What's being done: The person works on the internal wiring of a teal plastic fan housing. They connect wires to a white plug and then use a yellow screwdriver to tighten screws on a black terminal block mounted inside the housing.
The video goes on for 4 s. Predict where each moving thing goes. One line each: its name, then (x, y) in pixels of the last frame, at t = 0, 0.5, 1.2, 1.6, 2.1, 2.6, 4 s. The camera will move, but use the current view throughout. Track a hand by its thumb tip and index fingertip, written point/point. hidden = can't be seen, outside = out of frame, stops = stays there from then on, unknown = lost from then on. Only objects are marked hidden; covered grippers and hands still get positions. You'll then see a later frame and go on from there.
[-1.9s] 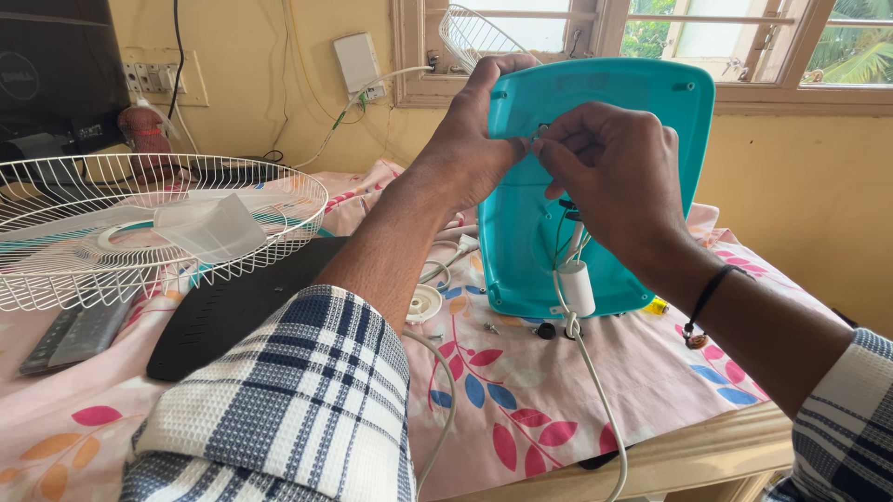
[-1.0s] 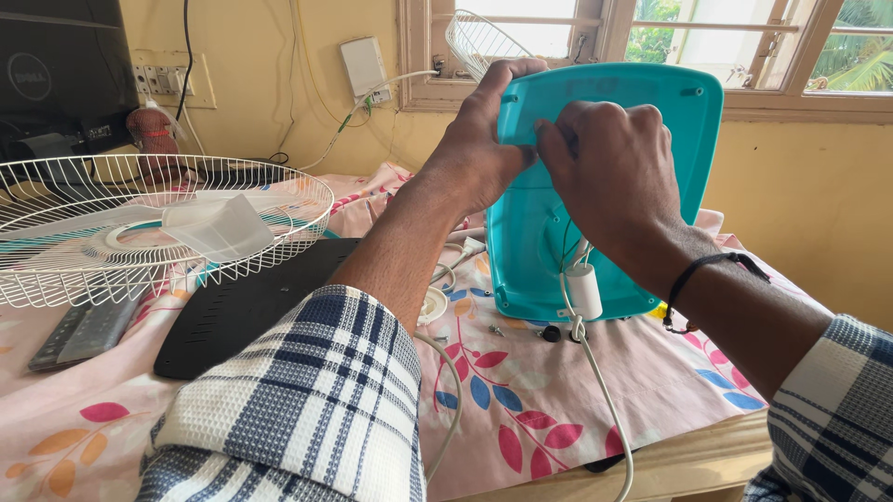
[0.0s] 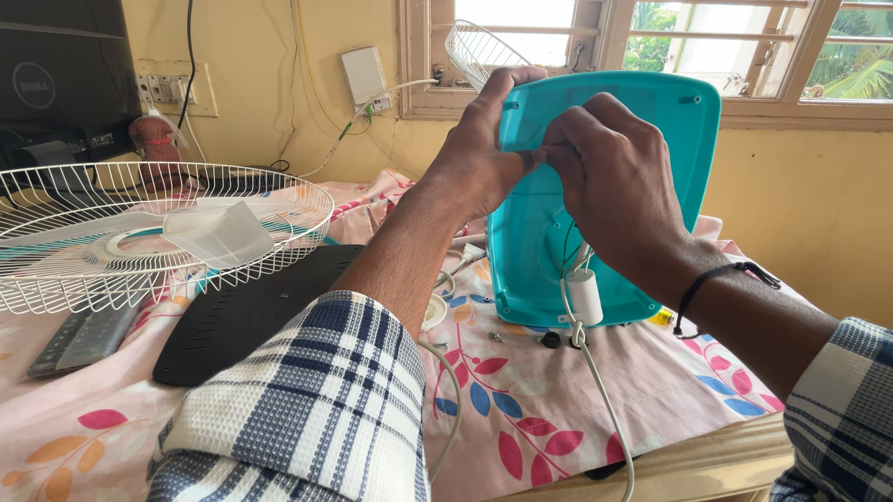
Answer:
small silver screw: (518, 333) (518, 333) (518, 333) (518, 333) (518, 333) hidden (664, 209)
left hand: (543, 156)/(546, 78) (546, 159)/(546, 81) (547, 162)/(547, 79) (547, 163)/(547, 83) (532, 166)/(540, 82) (485, 180)/(539, 86) (512, 180)/(465, 121)
right hand: (548, 147)/(553, 144) (542, 153)/(575, 141) (546, 156)/(563, 144) (550, 156)/(557, 151) (596, 215)/(599, 207) (512, 318)/(509, 308) (671, 218)/(666, 211)

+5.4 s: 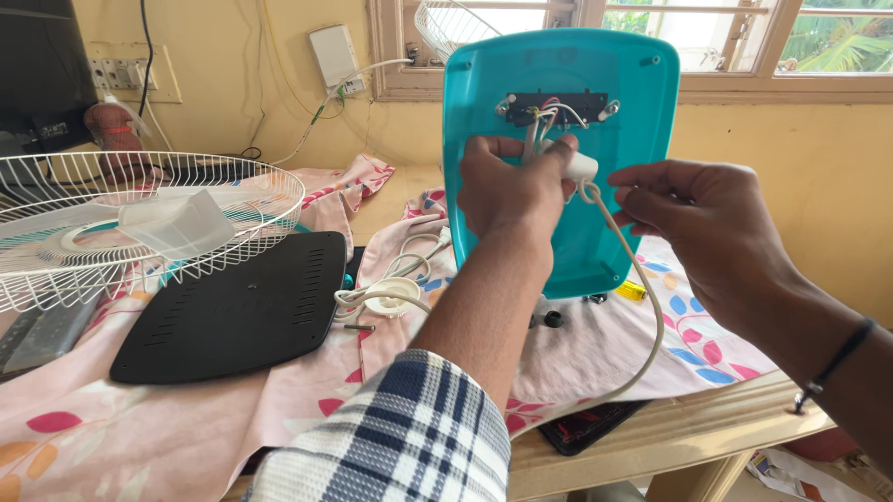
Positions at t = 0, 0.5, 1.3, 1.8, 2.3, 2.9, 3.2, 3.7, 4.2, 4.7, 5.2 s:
teal plastic fan base: (558, 165) (554, 164) (565, 166) (563, 165) (570, 163) (575, 162) (576, 157) (578, 157) (573, 161) stops
white power cord: (656, 307) (664, 286) (641, 338) (641, 334) (620, 348) stops
left hand: (568, 140)/(525, 152) (549, 136)/(540, 158) (546, 208)/(533, 175) (562, 188)/(529, 172) (571, 186)/(522, 139) (573, 178)/(416, 61) (578, 176)/(422, 19) (576, 183)/(435, 33) (571, 194)/(479, 42) (571, 193)/(565, 22) (575, 179)/(475, 36)
right hand: (623, 196)/(611, 184) (588, 172)/(592, 152) (596, 167)/(601, 156) (596, 171)/(600, 173) (602, 171)/(608, 168) (604, 175)/(609, 177) (602, 176)/(606, 182) (596, 177)/(598, 179) (593, 175)/(596, 176) (595, 177)/(593, 182) (599, 172)/(599, 171)

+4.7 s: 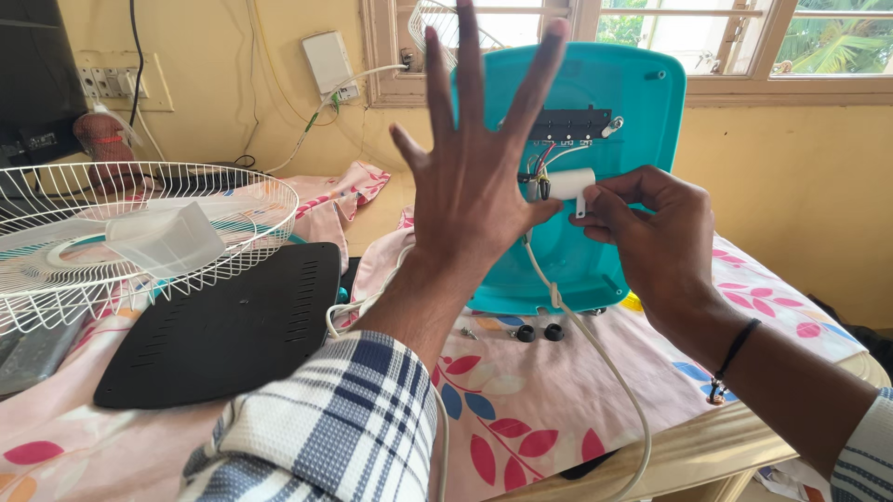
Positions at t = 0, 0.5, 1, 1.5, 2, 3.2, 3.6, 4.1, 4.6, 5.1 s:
left hand: (567, 208)/(561, 38) (571, 195)/(470, 52) (575, 204)/(486, 52) (570, 210)/(484, 57) (571, 202)/(484, 62) stops
right hand: (591, 192)/(589, 197) (595, 187)/(595, 186) (613, 205)/(606, 199) (597, 212)/(591, 211) (610, 217)/(613, 218) (591, 220)/(589, 216) (589, 221)/(593, 224) (589, 216)/(586, 227) (594, 217)/(584, 222) (596, 211)/(588, 219)

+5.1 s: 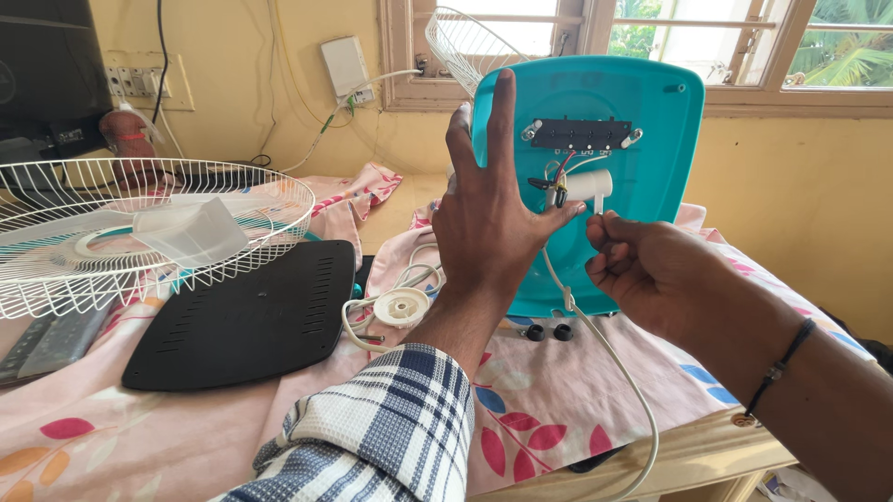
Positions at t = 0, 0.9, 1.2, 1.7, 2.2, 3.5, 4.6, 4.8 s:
left hand: (582, 208)/(498, 74) (581, 208)/(524, 93) (580, 206)/(519, 96) (578, 205)/(517, 98) (580, 206)/(520, 101) (578, 208)/(530, 115) (579, 211)/(532, 125) (576, 212)/(531, 125)

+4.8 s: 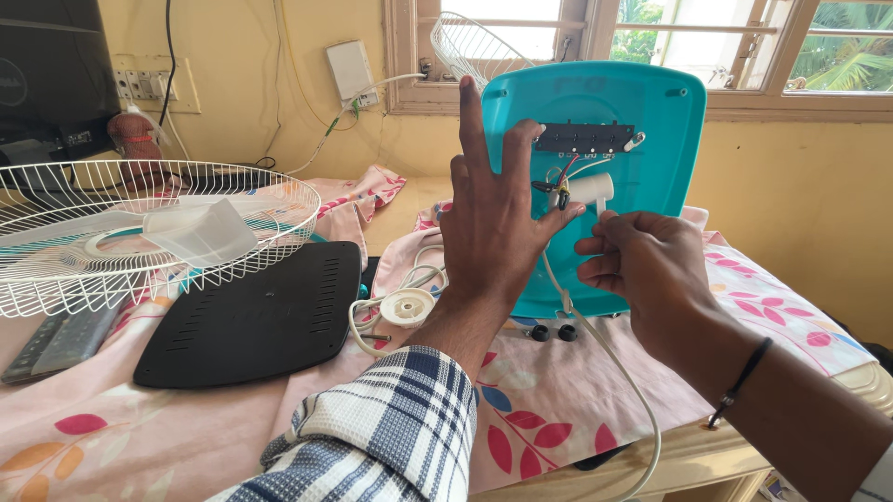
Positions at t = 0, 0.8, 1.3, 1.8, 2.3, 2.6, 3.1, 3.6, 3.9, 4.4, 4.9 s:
teal plastic fan base: (587, 188) (588, 191) (584, 186) (559, 166) (548, 184) (551, 183) (550, 182) (555, 182) (558, 188) (551, 180) (562, 183)
white cylindrical capacitor: (590, 188) (590, 193) (588, 188) (569, 166) (554, 187) (558, 187) (560, 188) (565, 189) (570, 195) stops
yellow screwdriver: hidden hidden (639, 301) (639, 301) (639, 301) (639, 301) (691, 241) (686, 233) (665, 225) (667, 236) (692, 187)
left hand: (580, 215)/(535, 128) (584, 214)/(534, 130) (593, 205)/(492, 85) (564, 187)/(424, 72) (548, 205)/(423, 107) (552, 203)/(433, 116) (553, 205)/(432, 115) (563, 204)/(429, 110) (563, 236)/(418, 108) (538, 178)/(397, 105) (554, 174)/(489, 148)
right hand: (604, 216)/(594, 232) (600, 222)/(606, 238) (666, 200)/(692, 195) (642, 169)/(630, 160) (635, 199)/(619, 186) (653, 274)/(650, 274) (705, 257)/(705, 249) (695, 246)/(683, 224) (663, 236)/(659, 218) (661, 244)/(662, 229) (692, 194)/(677, 176)

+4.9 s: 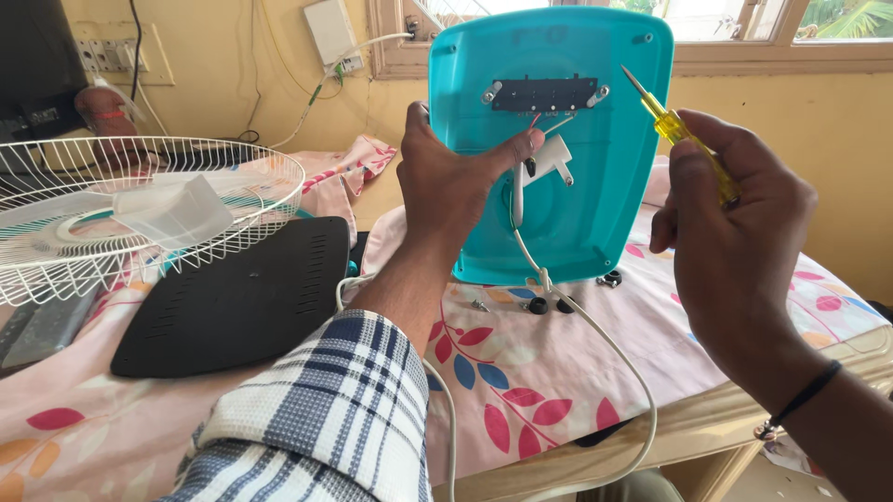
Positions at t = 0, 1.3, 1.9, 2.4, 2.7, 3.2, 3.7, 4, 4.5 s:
yellow screwdriver: (675, 131) (687, 123) (685, 123) (673, 133) (656, 127) (664, 136) (658, 128) (648, 119) (655, 123)
left hand: (538, 136)/(470, 111) (541, 133)/(463, 114) (528, 92)/outside (535, 95)/(477, 43) (534, 95)/(465, 31) (533, 107)/(455, 26) (533, 101)/(460, 36) (529, 109)/(445, 27) (531, 108)/(456, 27)
right hand: (682, 153)/(667, 134) (663, 121)/(662, 113) (664, 123)/(666, 130) (647, 127)/(643, 112) (660, 116)/(651, 112) (631, 146)/(643, 127) (647, 128)/(636, 111) (651, 119)/(640, 122) (647, 117)/(650, 129)

